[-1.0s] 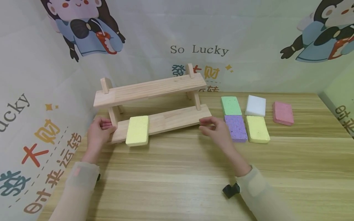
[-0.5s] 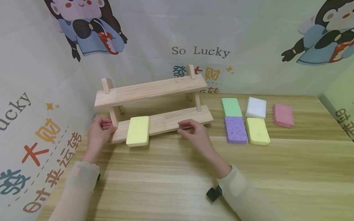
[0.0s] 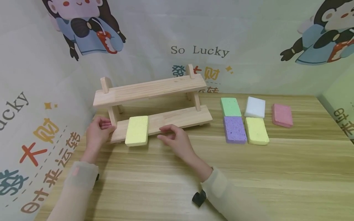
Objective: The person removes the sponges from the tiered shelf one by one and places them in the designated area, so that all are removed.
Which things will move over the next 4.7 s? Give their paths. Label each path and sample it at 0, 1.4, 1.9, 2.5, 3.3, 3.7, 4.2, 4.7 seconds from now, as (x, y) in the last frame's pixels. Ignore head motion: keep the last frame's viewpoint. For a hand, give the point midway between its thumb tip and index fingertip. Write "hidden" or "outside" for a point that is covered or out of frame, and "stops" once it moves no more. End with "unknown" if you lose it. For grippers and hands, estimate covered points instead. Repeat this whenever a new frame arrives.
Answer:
yellow sponge: (137, 130) (136, 132) (140, 132) (151, 130) (171, 127) (182, 124) (195, 119) (205, 117)
right hand: (156, 131) (144, 132) (147, 134) (158, 132) (177, 129) (188, 127) (199, 124) (209, 121)

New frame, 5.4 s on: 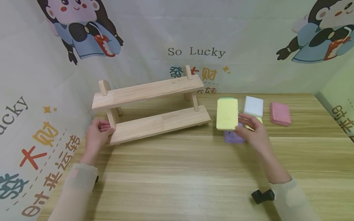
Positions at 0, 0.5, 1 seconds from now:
yellow sponge: (227, 114) (250, 115) (272, 117)
right hand: (228, 119) (250, 122) (270, 124)

